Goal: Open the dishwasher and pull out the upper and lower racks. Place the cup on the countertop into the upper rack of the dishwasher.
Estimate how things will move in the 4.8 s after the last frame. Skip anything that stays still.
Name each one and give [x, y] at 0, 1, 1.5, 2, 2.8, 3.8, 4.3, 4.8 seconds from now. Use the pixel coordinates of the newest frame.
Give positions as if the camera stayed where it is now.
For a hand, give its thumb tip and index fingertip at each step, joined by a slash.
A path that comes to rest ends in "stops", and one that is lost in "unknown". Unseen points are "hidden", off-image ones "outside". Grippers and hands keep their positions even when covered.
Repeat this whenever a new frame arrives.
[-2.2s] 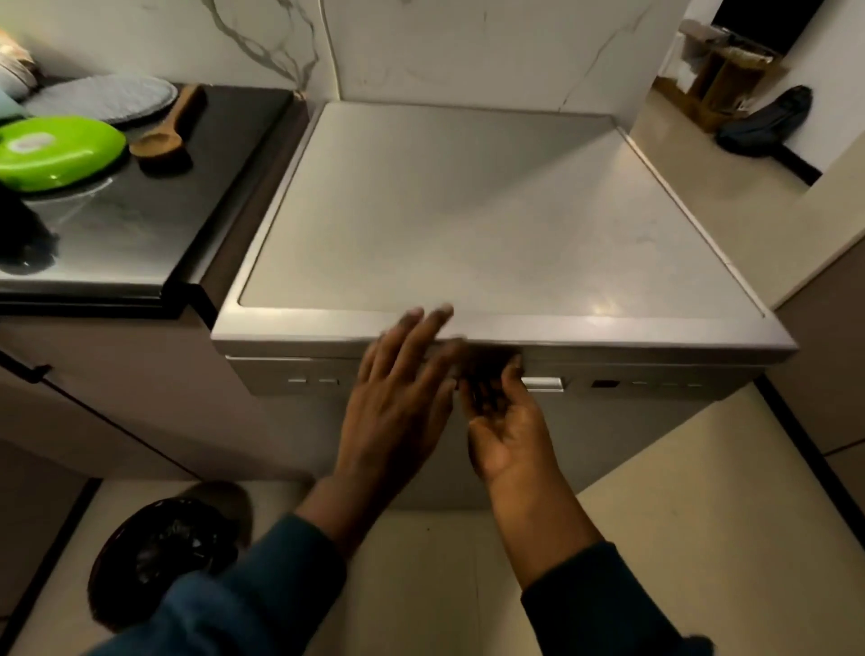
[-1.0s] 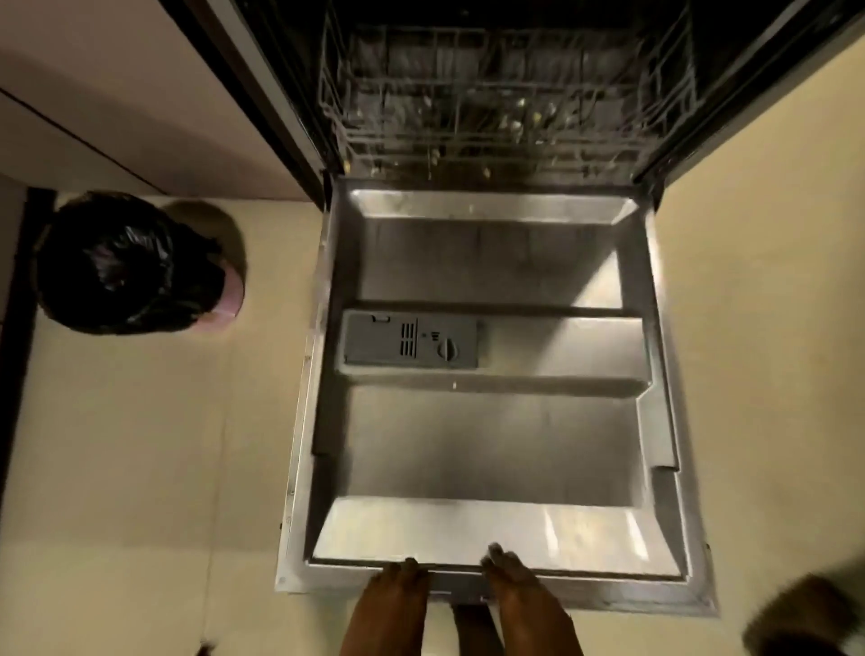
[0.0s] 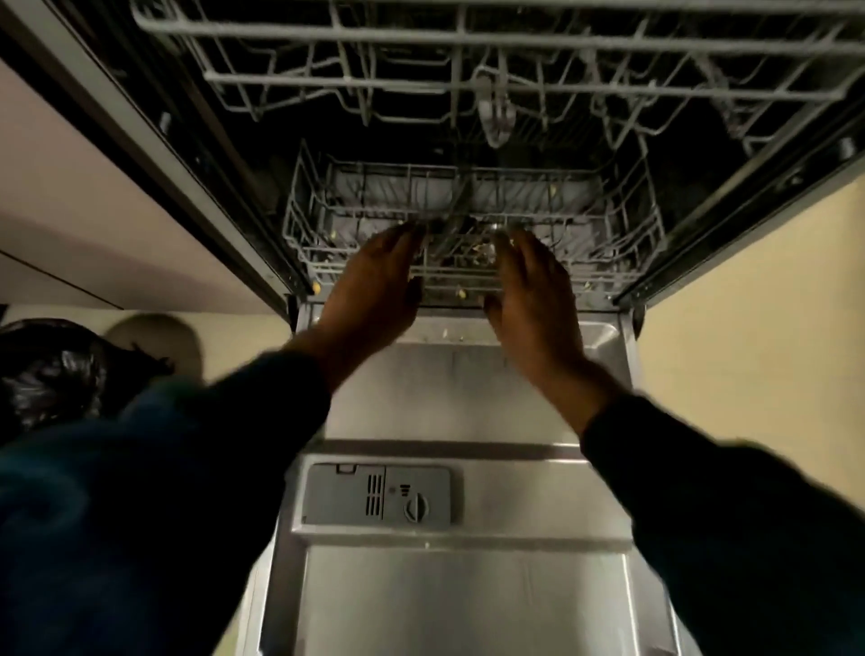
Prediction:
lower wire dishwasher rack: [470, 230] [472, 377] [468, 416] [464, 465] stops
upper wire dishwasher rack: [493, 61] [493, 61] [493, 61] outside [507, 313] [620, 557] stops
left hand: [413, 276]/[419, 218] [445, 631]/[445, 629] unknown
right hand: [496, 299]/[503, 237] [521, 638]/[498, 602] unknown

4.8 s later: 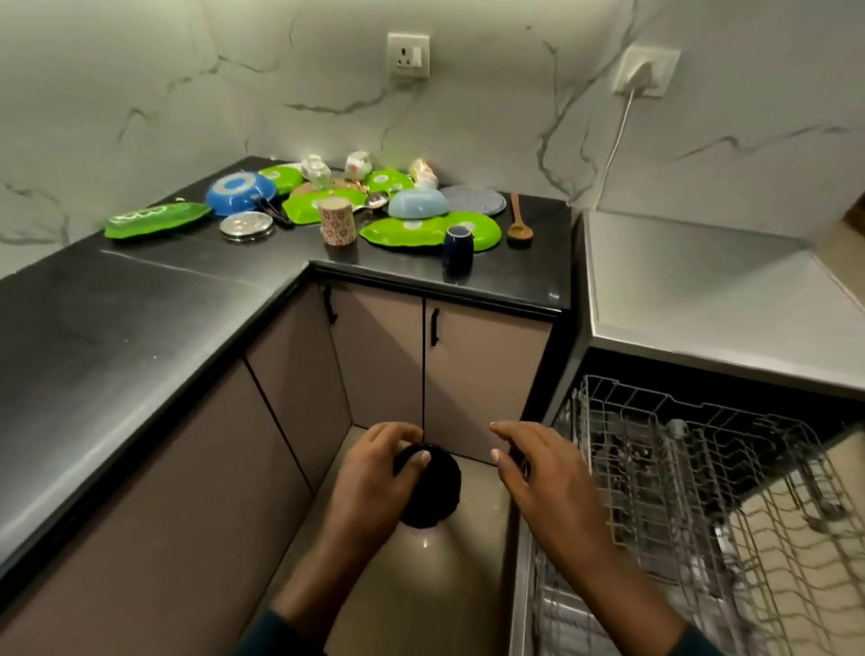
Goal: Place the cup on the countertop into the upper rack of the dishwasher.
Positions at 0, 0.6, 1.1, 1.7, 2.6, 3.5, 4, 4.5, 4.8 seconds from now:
dark blue cup: [458, 248] [458, 248] [455, 241] [472, 257] [603, 461] [608, 547] [602, 541] stops
left hand: [428, 451]/[426, 430] [406, 293]/[405, 281] [432, 242]/[429, 238] [436, 257]/[437, 255] [559, 426]/[577, 427] [587, 482]/[597, 486] [567, 459]/[596, 459] [500, 321]/[513, 308] [433, 246]/[440, 235]
right hand: [494, 455]/[492, 427] [452, 294]/[452, 272] [447, 249]/[458, 216] [455, 262]/[481, 235] [583, 457]/[631, 447] [588, 566]/[618, 536] [623, 512]/[635, 493] [529, 323]/[534, 310] [457, 260]/[464, 244]

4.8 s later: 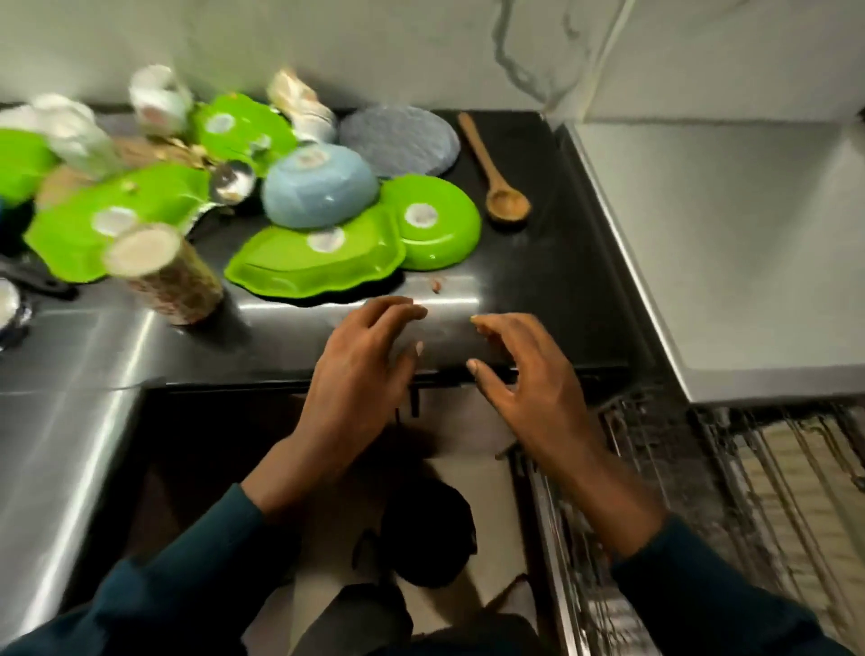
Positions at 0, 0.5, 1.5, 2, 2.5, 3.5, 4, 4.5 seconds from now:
cream cup with red floral pattern: [165, 273] [165, 273] [291, 304] [638, 465] [805, 602] [691, 554] hidden hidden
left hand: [417, 346]/[423, 314] [56, 271]/[42, 241] [201, 273]/[201, 245] [578, 402]/[593, 389] [699, 542]/[728, 531] [662, 535]/[699, 521] [622, 417]/[631, 401] [325, 285]/[329, 260]
right hand: [472, 363]/[476, 322] [192, 324]/[171, 234] [285, 345]/[300, 255] [631, 516]/[668, 409] [807, 653]/[862, 578] [700, 590]/[711, 511] [664, 376]/[658, 360] [399, 274]/[402, 228]

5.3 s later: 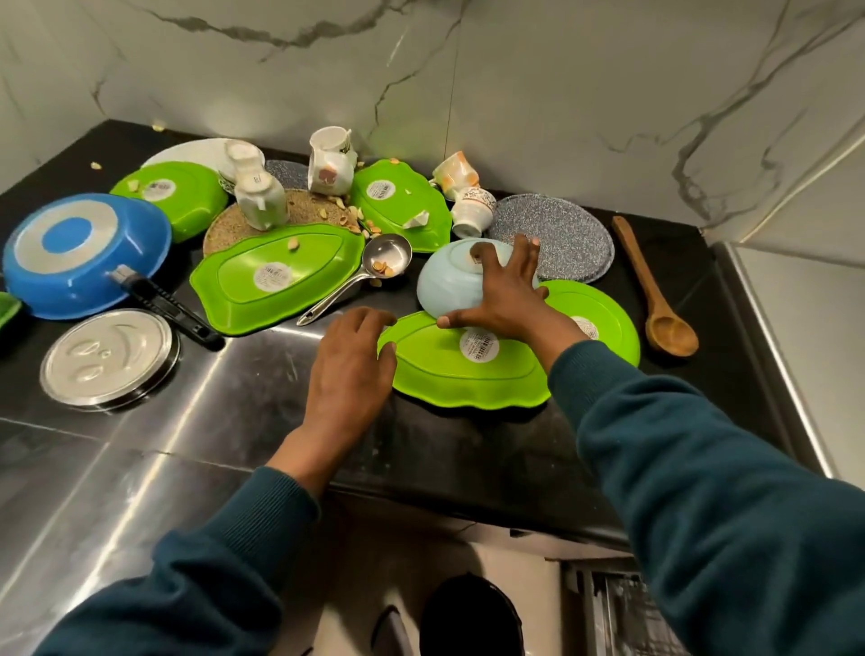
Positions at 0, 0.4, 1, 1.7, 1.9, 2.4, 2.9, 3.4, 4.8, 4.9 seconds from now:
light blue bowl: [466, 277] [470, 271] [745, 395] outside outside outside outside outside hidden hidden
left hand: [389, 347]/[390, 322] [415, 346]/[416, 320] [630, 443]/[643, 381] outside outside outside outside outside [432, 376]/[440, 352] [423, 365]/[431, 340]
right hand: [439, 320]/[474, 248] [451, 316]/[489, 240] [717, 461]/[816, 373] outside outside outside outside outside [491, 425]/[469, 307] [492, 422]/[465, 308]

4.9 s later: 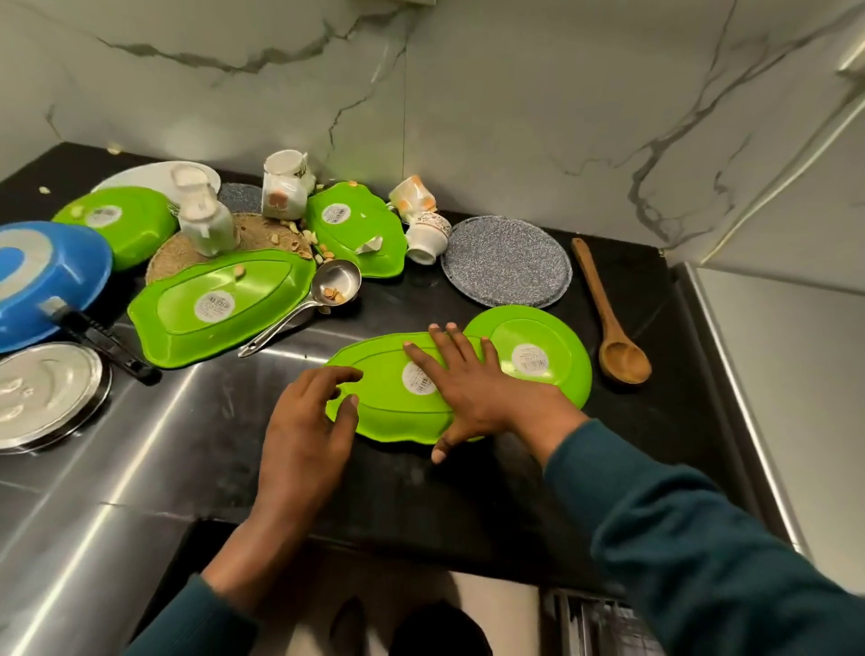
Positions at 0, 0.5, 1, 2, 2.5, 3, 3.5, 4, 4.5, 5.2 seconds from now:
wooden spoon: [611, 322] [611, 322] [601, 309] outside outside outside outside outside outside outside
left hand: [354, 402]/[361, 377] [362, 372]/[368, 349] [413, 362]/[422, 340] [765, 553]/[796, 538] outside outside outside outside outside outside
right hand: [435, 457]/[409, 338] [416, 430]/[420, 326] [595, 348]/[592, 336] outside outside outside outside outside outside outside

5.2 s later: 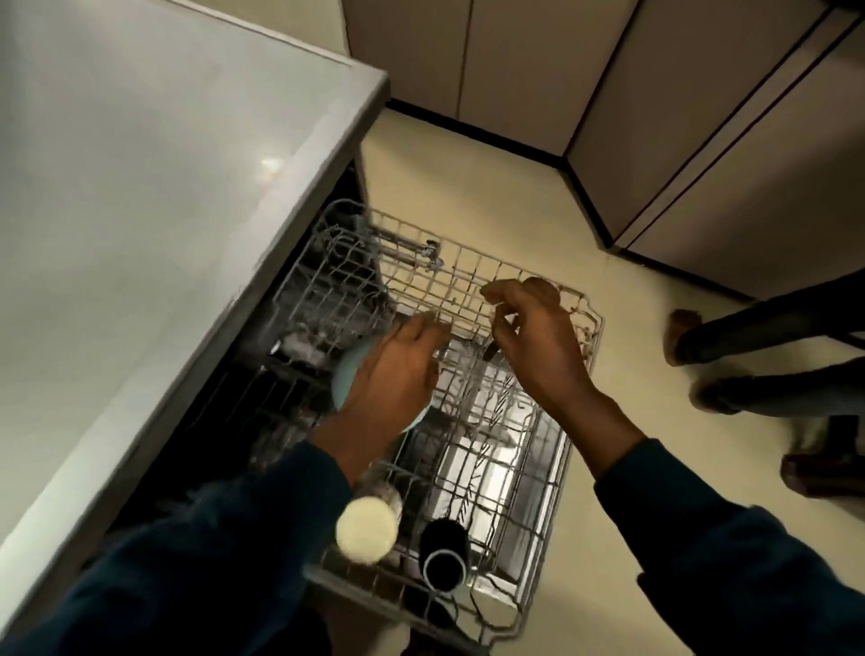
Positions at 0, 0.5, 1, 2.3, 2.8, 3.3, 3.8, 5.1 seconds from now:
steel ladle: hidden hidden hidden hidden hidden hidden [446, 382] [488, 234]
left hand: [428, 360]/[450, 322] outside unknown
right hand: [499, 320]/[483, 293] outside unknown

